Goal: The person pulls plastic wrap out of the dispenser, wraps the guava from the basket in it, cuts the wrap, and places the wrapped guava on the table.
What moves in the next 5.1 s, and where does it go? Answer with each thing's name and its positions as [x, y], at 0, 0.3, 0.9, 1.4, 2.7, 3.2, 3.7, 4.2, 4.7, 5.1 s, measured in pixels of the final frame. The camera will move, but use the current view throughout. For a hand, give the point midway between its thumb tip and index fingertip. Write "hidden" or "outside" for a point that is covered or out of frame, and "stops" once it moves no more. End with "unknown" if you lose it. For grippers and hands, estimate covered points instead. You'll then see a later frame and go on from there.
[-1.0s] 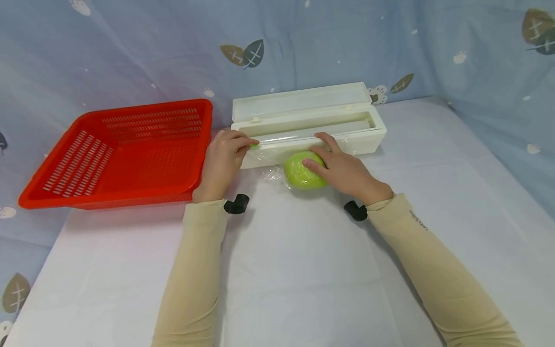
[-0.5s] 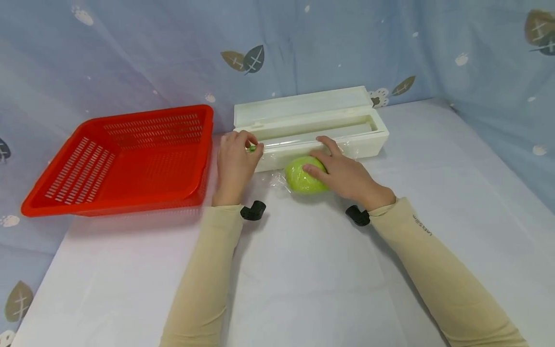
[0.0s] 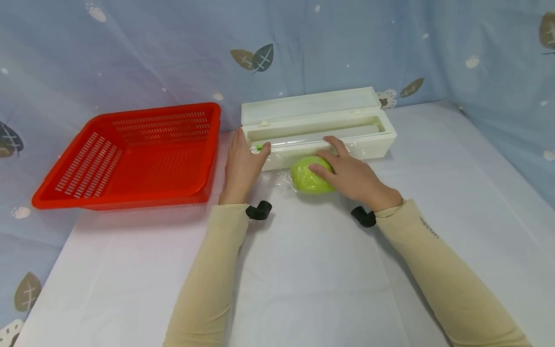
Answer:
small green slide cutter: [259, 147] [259, 147] [256, 148] [246, 149] stops
left hand: [256, 135] [255, 136] [252, 137] [247, 136] [235, 133] [243, 136] [251, 140] [250, 149] [263, 178] [264, 176]

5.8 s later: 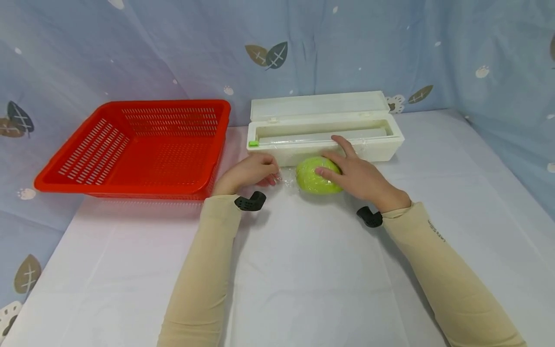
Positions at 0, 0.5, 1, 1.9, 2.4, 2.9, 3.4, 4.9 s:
green guava: [318, 175] [318, 175] [319, 175] [319, 175] [319, 177] [318, 175] [322, 175] [330, 177]
clear plastic wrap sheet: [301, 170] [303, 166] [314, 167] [311, 166] [316, 168] [315, 167] [321, 166] [344, 164]
left hand: [275, 173] [284, 168] [302, 175] [295, 176] [300, 173] [299, 161] [304, 162] [330, 171]
right hand: [318, 163] [319, 163] [318, 164] [318, 164] [316, 165] [315, 165] [318, 163] [352, 141]

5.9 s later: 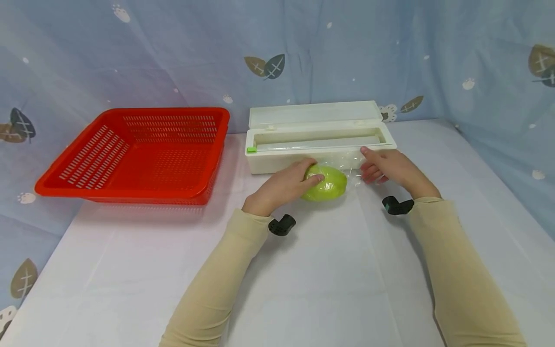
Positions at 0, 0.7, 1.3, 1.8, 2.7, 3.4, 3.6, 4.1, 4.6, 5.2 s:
clear plastic wrap sheet: [342, 172] [334, 174] [328, 171] [327, 171] [319, 174] [328, 173] [327, 177] [320, 181] [313, 184] [321, 183]
left hand: [319, 170] [317, 170] [318, 170] [321, 168] [322, 166] [324, 178] [327, 177] [324, 174] [329, 183] [329, 179]
right hand: [363, 160] [337, 165] [345, 146] [342, 146] [320, 151] [334, 149] [335, 149] [327, 168] [310, 174] [314, 164]

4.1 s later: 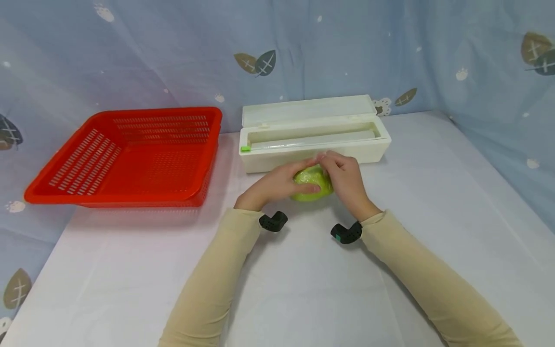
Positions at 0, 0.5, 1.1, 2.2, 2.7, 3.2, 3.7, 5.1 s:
left hand: [319, 171] [324, 180] [324, 176] [313, 158] [304, 153] [306, 154] [318, 165] [308, 178]
right hand: [321, 165] [305, 172] [309, 161] [316, 154] [301, 166] [299, 171] [303, 177] [319, 184]

